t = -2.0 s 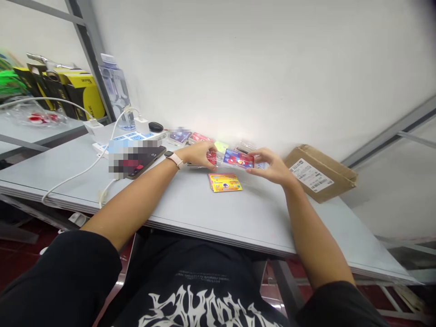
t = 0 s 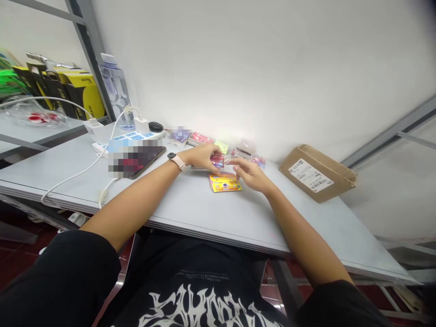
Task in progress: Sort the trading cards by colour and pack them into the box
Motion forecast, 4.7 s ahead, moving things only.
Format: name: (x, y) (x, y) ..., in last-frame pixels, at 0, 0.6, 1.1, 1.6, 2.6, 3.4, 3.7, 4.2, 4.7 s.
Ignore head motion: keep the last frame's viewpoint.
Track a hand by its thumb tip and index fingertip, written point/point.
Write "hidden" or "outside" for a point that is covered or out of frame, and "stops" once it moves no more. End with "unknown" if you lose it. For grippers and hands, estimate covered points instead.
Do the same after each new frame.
yellow card: (225, 183) (225, 183) (225, 182) (231, 176) (232, 160) (219, 160) (217, 159) (214, 158) (213, 156)
right hand: (232, 166)/(225, 165) (233, 170)/(233, 170) (235, 192)/(232, 178) (242, 185)/(237, 171) (240, 165)/(243, 154) (232, 164)/(227, 161) (233, 165)/(223, 161) (237, 160)/(237, 164) (233, 190)/(228, 175)

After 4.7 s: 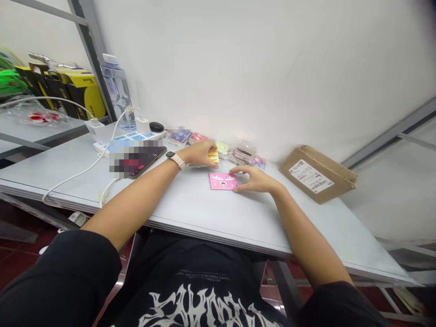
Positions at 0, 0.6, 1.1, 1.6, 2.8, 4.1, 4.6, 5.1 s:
pink card: (223, 182) (242, 153) (242, 159) (234, 163) (218, 160) stops
lime green card: hidden (224, 182) (224, 182) (224, 182) (224, 182) (237, 158) stops
right hand: (233, 190)/(228, 175) (245, 164)/(247, 154) (246, 168)/(247, 159) (241, 169)/(240, 161) (230, 166)/(227, 156) (246, 169)/(246, 156) (245, 167)/(247, 158) (244, 165)/(246, 157)

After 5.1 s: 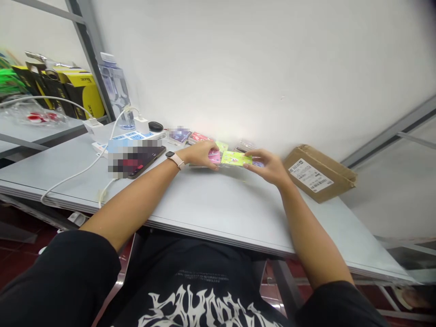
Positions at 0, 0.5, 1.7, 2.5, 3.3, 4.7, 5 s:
clear plastic bag of cards: (214, 157) (213, 159) (217, 158) (219, 157) (224, 152) (231, 162) (231, 163)
lime green card: (236, 159) (229, 161) (219, 157) (220, 156) (224, 152) (231, 164) (231, 164)
left hand: (218, 170)/(219, 152) (221, 173)/(222, 155) (222, 171)/(223, 153) (226, 170)/(227, 152) (233, 168)/(229, 140) (234, 150)/(233, 148) (234, 149)/(232, 148)
right hand: (244, 165)/(245, 156) (236, 167)/(238, 157) (229, 166)/(226, 159) (227, 166)/(227, 161) (238, 157)/(236, 159) (245, 151)/(243, 152) (245, 150)/(244, 152)

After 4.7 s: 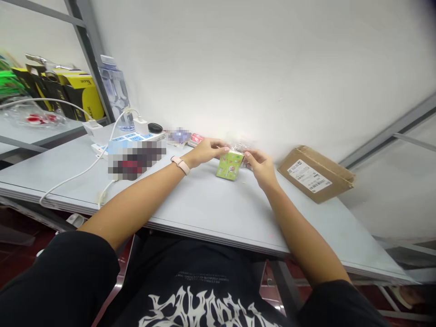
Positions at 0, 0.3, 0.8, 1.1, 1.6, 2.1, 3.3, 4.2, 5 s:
clear plastic bag of cards: (230, 163) (230, 164) (231, 163) (231, 163) (231, 163) (231, 163) (231, 162) (235, 159) (240, 156)
lime green card: (230, 165) (230, 166) (231, 165) (231, 165) (231, 164) (231, 164) (231, 164) (235, 160) (241, 155)
left hand: (233, 152)/(232, 150) (233, 151)/(231, 150) (230, 150)/(230, 149) (227, 153)/(227, 152) (224, 153)/(227, 153) (229, 147)/(227, 150) (229, 161)/(223, 156) (228, 151)/(220, 147) (231, 140)/(239, 146)
right hand: (243, 152)/(242, 153) (244, 151)/(243, 153) (247, 154)/(244, 155) (248, 155)/(243, 157) (248, 157)/(245, 158) (249, 151)/(248, 155) (240, 158)/(245, 157) (248, 151)/(251, 152) (243, 149)/(240, 153)

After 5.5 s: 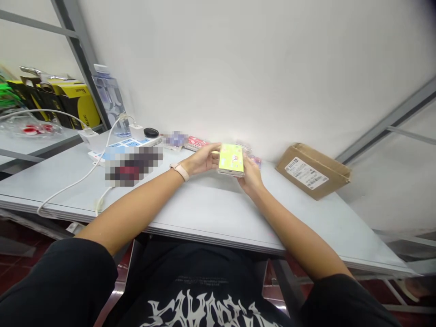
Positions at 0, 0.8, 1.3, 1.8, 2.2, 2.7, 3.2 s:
clear plastic bag of cards: (232, 160) (225, 168) (223, 169) (223, 171) (222, 169) (223, 164) (227, 165)
lime green card: (232, 158) (225, 170) (223, 170) (223, 171) (222, 169) (223, 164) (227, 166)
left hand: (226, 144)/(230, 152) (231, 164)/(228, 159) (225, 164)/(227, 159) (223, 166)/(227, 160) (223, 164)/(228, 158) (225, 160)/(228, 154) (225, 160)/(229, 156)
right hand: (240, 151)/(235, 156) (229, 161)/(229, 164) (235, 163)/(234, 168) (237, 166)/(234, 173) (238, 163)/(234, 169) (243, 151)/(232, 161) (233, 162)/(228, 161)

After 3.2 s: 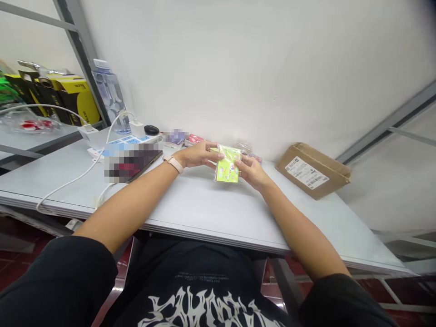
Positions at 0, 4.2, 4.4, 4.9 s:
clear plastic bag of cards: (228, 163) (258, 156) stops
lime green card: (228, 164) (258, 155) stops
yellow-orange card pack: hidden (325, 139) (307, 124) (223, 153)
left hand: (226, 158)/(230, 154) (225, 156)/(222, 159) (227, 153)/(226, 159) (227, 157)/(230, 153)
right hand: (234, 160)/(229, 159) (310, 137)/(313, 136) (283, 134)/(287, 126) (227, 168)/(222, 147)

